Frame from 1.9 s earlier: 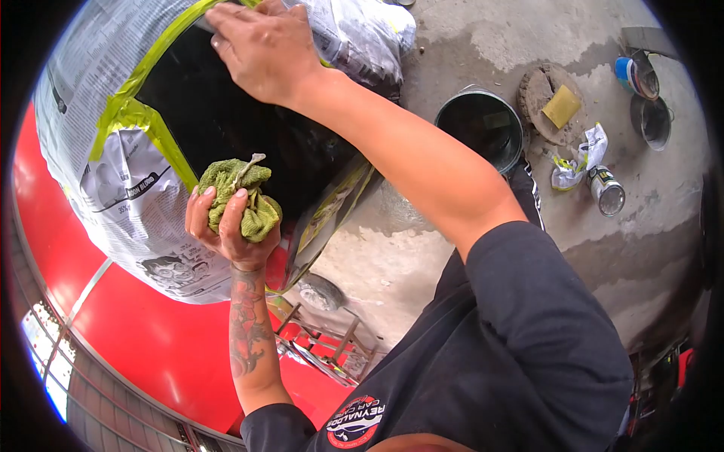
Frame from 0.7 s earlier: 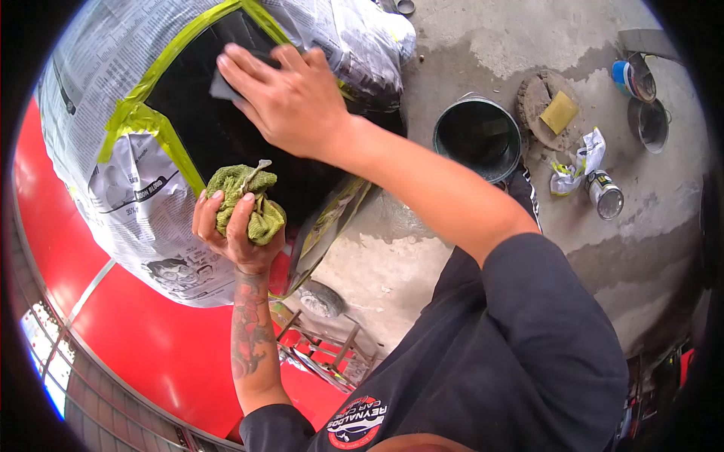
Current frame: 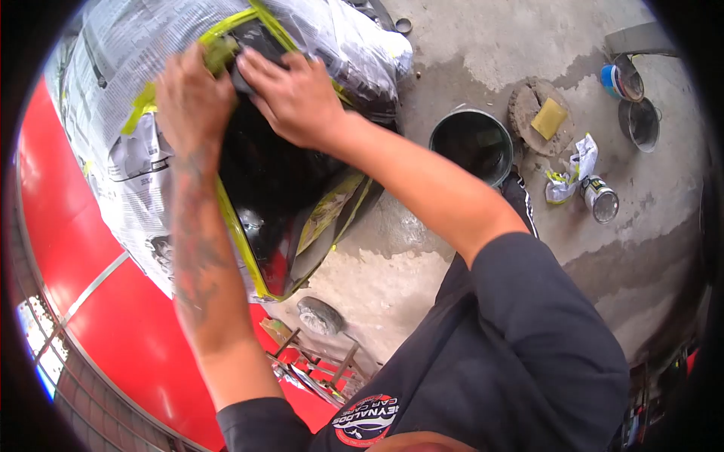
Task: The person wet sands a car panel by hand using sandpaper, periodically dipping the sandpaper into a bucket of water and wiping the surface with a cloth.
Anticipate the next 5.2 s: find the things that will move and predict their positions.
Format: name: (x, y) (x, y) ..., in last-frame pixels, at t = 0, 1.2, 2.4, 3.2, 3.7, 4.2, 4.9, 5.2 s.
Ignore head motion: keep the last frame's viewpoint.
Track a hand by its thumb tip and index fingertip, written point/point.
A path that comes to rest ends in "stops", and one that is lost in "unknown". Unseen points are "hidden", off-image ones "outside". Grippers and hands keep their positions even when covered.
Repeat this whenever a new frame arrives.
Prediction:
green cloth: (219, 52) (265, 207) stops
gray sandpaper: (244, 75) (242, 33) (316, 95) (330, 102) (290, 68) (259, 41) (246, 31) (244, 35)
left hand: (218, 67)/(206, 55) (279, 210)/(265, 205) stops
right hand: (255, 96)/(243, 62) (243, 58)/(248, 30) (325, 122)/(321, 92) (333, 122)/(328, 97) (296, 96)/(291, 64) (265, 68)/(267, 40) (248, 52)/(252, 36) (252, 64)/(252, 40)

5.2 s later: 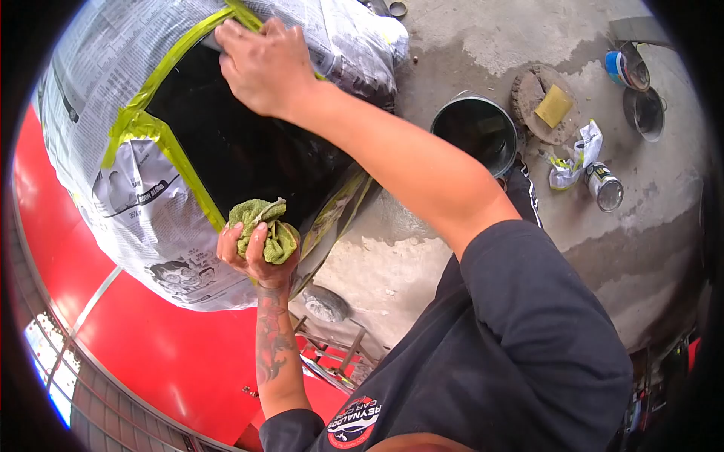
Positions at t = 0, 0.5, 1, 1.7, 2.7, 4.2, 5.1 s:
gray sandpaper: (219, 41) (221, 70) (267, 114) (357, 106) (353, 89) (360, 50) (305, 139)
right hand: (232, 72)/(230, 44) (232, 98)/(223, 59) (277, 146)/(262, 103) (356, 102)/(343, 79) (355, 88)/(361, 93) (343, 63)/(350, 29) (291, 162)/(283, 124)

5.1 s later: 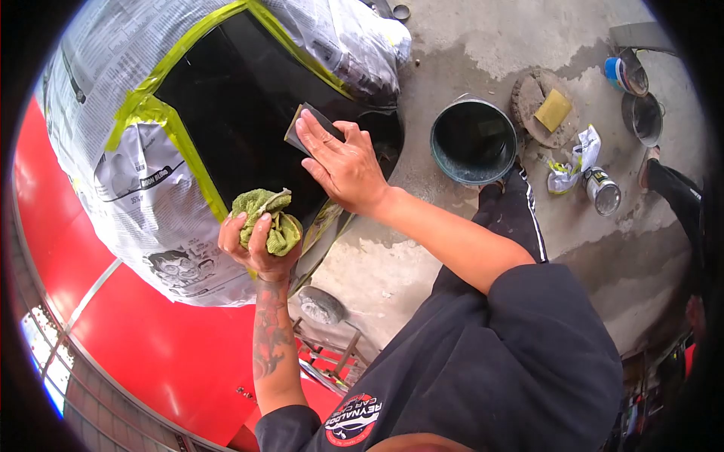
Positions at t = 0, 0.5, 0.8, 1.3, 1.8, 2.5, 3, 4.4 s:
gray sandpaper: (312, 131) (270, 102) (248, 60) (233, 22) (242, 27) (239, 21) (279, 71) (350, 112)
right hand: (297, 153)/(291, 114) (269, 133)/(263, 99) (237, 86)/(235, 50) (231, 47)/(234, 22) (248, 53)/(242, 28) (249, 47)/(243, 21) (290, 102)/(284, 68) (344, 127)/(340, 100)

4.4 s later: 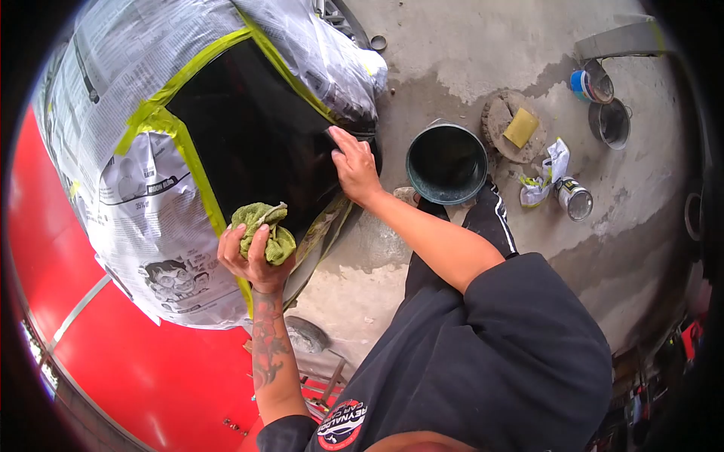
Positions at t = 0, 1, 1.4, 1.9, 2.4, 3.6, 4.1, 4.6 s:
gray sandpaper: (336, 137) (250, 53) (245, 52) (244, 51) (248, 75) (242, 56) (268, 76) (262, 106)
right hand: (331, 150)/(328, 126) (253, 78)/(253, 53) (246, 75)/(242, 47) (243, 77)/(241, 49) (247, 102)/(244, 64) (237, 79)/(241, 49) (266, 98)/(266, 68) (265, 133)/(263, 92)

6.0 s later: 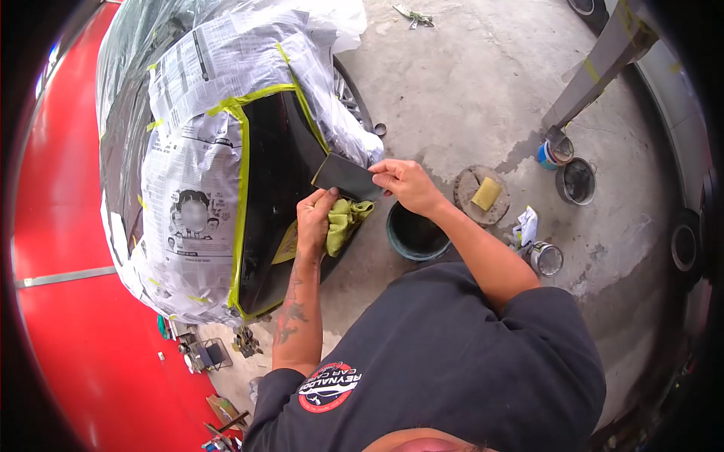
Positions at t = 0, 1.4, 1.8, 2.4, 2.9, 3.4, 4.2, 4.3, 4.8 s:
green cloth: (345, 221) (276, 197) stops
gray sandpaper: (345, 177) (306, 147) hidden hidden hidden (331, 168) (331, 167) (324, 160) (324, 159)
left hand: (334, 188)/(339, 201) (280, 201)/(276, 187) stops
right hand: (370, 182)/(370, 175) (292, 167)/(296, 140) (283, 146)/(292, 120) (284, 116)/(298, 103) (301, 147)/(313, 138) (324, 182)/(330, 164) (329, 186)/(332, 165) (324, 180)/(325, 157) (316, 168)/(320, 149)

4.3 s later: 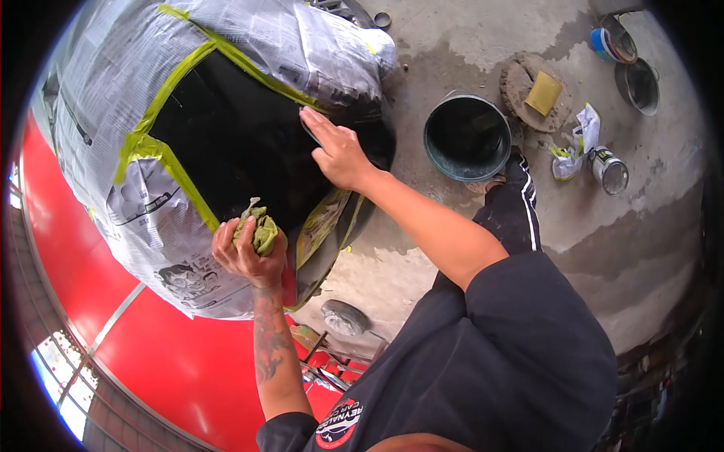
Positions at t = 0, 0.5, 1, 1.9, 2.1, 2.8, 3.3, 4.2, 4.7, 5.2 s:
gray sandpaper: (309, 122) (307, 126) (260, 105) (206, 62) (236, 89) (244, 79) (259, 98) (287, 134) (281, 110) (308, 126)
right hand: (320, 154)/(309, 117) (299, 148)/(296, 111) (242, 140)/(245, 97) (201, 112)/(200, 67) (221, 128)/(224, 82) (222, 111)/(228, 70) (199, 101)/(208, 60) (273, 180)/(277, 132) (277, 140)/(280, 104) (305, 148)/(304, 111)

